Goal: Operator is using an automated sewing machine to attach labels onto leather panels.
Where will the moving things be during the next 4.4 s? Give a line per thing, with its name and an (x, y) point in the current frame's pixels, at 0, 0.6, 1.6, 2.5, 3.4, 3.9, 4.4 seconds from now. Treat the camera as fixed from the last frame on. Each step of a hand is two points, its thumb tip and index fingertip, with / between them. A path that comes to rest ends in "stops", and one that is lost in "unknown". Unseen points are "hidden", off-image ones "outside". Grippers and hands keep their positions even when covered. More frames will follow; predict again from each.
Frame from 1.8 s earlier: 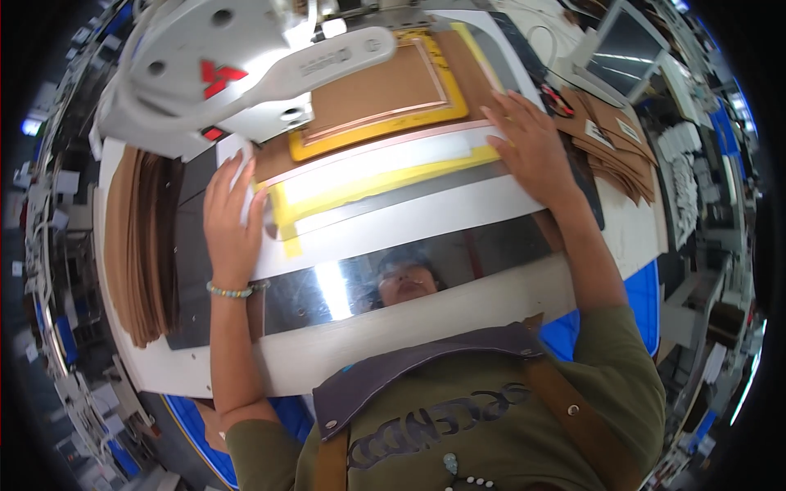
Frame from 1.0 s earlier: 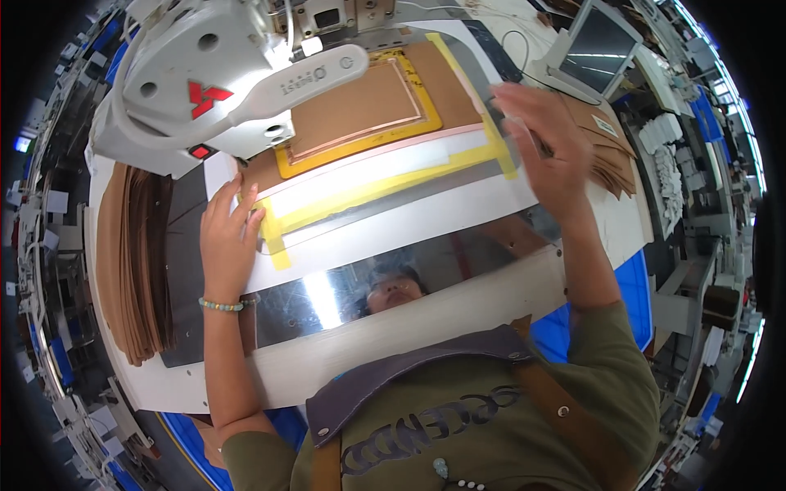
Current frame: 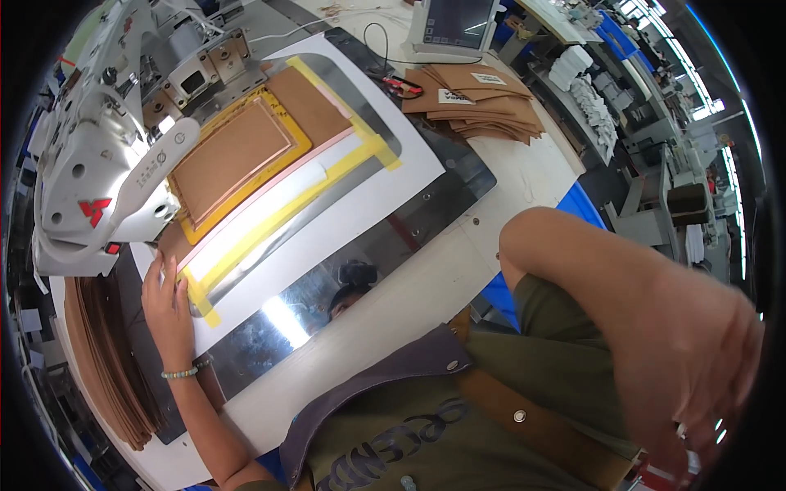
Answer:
small brown pocket piece with label: (479, 80) (472, 85) (226, 166) (221, 176) (235, 158) stops
left hand: (179, 283)/(170, 258) outside/(317, 474) (157, 296)/(158, 278) (183, 206)/(183, 179) (165, 231)/(158, 211) (168, 222)/(166, 209) (168, 219)/(168, 212)

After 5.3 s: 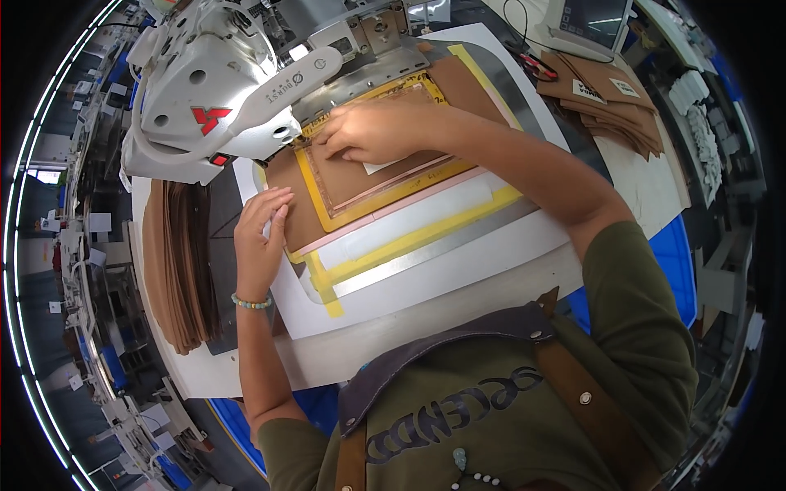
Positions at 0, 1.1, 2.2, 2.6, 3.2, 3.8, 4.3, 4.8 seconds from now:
small brown pocket piece with label: (378, 150) (380, 145) (352, 157) (327, 170) (300, 185) (298, 184) (298, 185) (292, 172)
left hand: (283, 209)/(288, 195) (351, 189)/(347, 154) (376, 180)/(371, 149) (363, 180)/(356, 152) (333, 183)/(327, 159) (329, 232)/(332, 194) (325, 221)/(337, 196) (318, 197)/(330, 178)
right hand: (344, 154)/(329, 158) (441, 124)/(422, 109) (409, 135)/(390, 119) (392, 154)/(371, 134) (451, 134)/(432, 109) (357, 169)/(333, 161) (365, 176)/(335, 168) (363, 178)/(337, 171)

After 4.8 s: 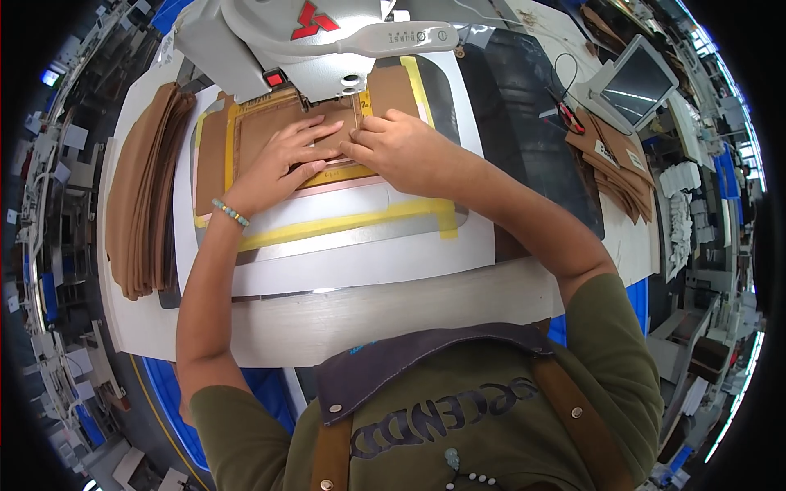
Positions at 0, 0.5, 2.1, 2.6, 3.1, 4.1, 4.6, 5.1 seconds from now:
large brown panel: (298, 135) (298, 135) (298, 135) (396, 85) (395, 78) (174, 374) (196, 387) (212, 399)
small brown pocket piece with label: (295, 135) (296, 109) (322, 91) (322, 91) (387, 81) (182, 391) hidden hidden
left hand: (323, 166)/(340, 152) (327, 138)/(341, 120) (236, 132)/(237, 110) (289, 124)/(277, 108) (290, 97)/(285, 84) (173, 443)/(162, 437) (189, 397)/(174, 397) (164, 377)/(164, 371)

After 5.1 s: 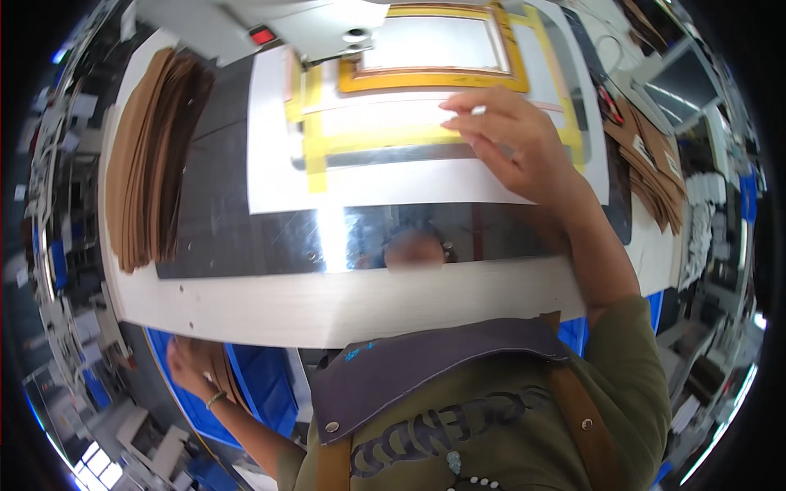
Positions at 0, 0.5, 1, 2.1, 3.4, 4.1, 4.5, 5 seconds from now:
left hand: (168, 345)/(169, 338) (348, 146)/(345, 115) (367, 129)/(356, 131) (352, 132)/(340, 89) (357, 135)/(338, 85) (349, 134)/(337, 88) (352, 136)/(337, 88) (356, 136)/(339, 90)
right hand: (470, 136)/(458, 128) (432, 132)/(415, 117) (414, 132)/(407, 109) (399, 80)/(394, 67) (488, 61)/(486, 64) (490, 73)/(486, 65) (493, 72)/(491, 76) (470, 55)/(473, 63)

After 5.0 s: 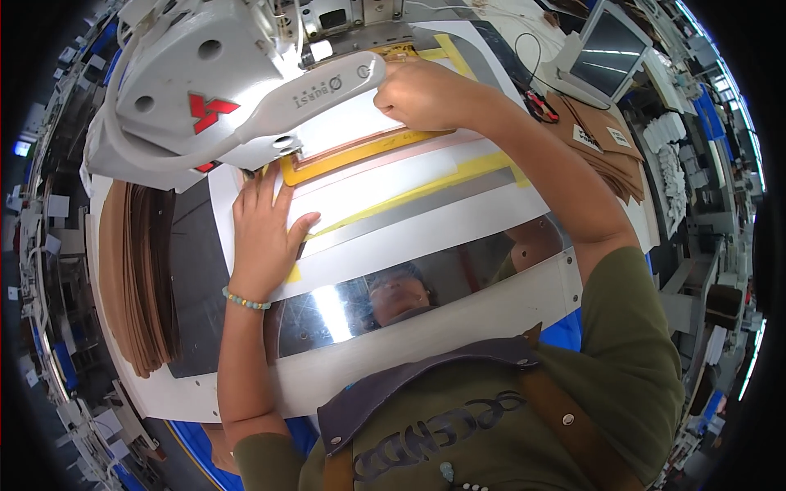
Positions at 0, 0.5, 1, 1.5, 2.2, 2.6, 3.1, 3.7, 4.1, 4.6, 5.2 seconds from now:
large brown panel: (117, 273) (117, 273) (115, 271) (109, 259) (204, 232) (216, 225) (271, 177) (369, 111) (359, 108) stops
left hand: (314, 215)/(288, 175) (311, 211)/(281, 170) (126, 233)/(117, 227) (92, 231)/(91, 227) (245, 266)/(247, 250) (179, 327)/(176, 316) (201, 274)/(198, 255) (254, 221)/(258, 193) (266, 227)/(255, 190) (264, 222)/(257, 184) (263, 229)/(260, 200)
right hand: (395, 106)/(400, 113) (330, 139)/(329, 143) (402, 108)/(391, 113) (393, 116)/(383, 119) (305, 211)/(291, 203) (297, 214)/(299, 215) (392, 177)/(395, 176) (483, 150)/(481, 136) (471, 164)/(475, 129) (471, 164)/(471, 125) (482, 158)/(478, 123)

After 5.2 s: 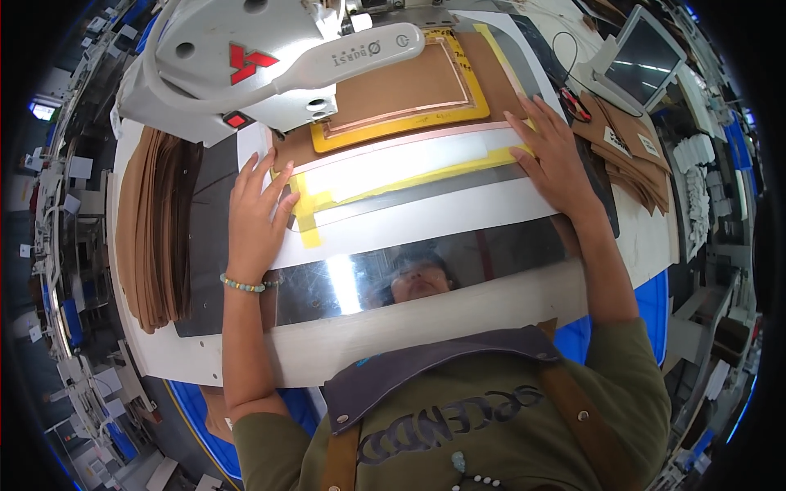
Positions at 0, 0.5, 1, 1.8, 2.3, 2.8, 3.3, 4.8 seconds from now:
small brown pocket piece with label: (637, 139) (637, 139) (622, 139) (370, 91) (364, 98) (380, 92) (390, 88) (392, 128)
left hand: (287, 196)/(287, 168) (269, 195)/(274, 167) (270, 195)/(276, 166) (299, 135)/(302, 124) (308, 126)/(323, 104) (234, 117)/(240, 104) (298, 114)/(317, 93) (256, 144)/(259, 136)
right hand: (513, 149)/(512, 114) (573, 109)/(575, 91) (634, 139)/(640, 144) (376, 70)/(380, 78) (370, 90)/(359, 91) (352, 125)/(326, 135) (354, 130)/(330, 137) (354, 126)/(331, 128)

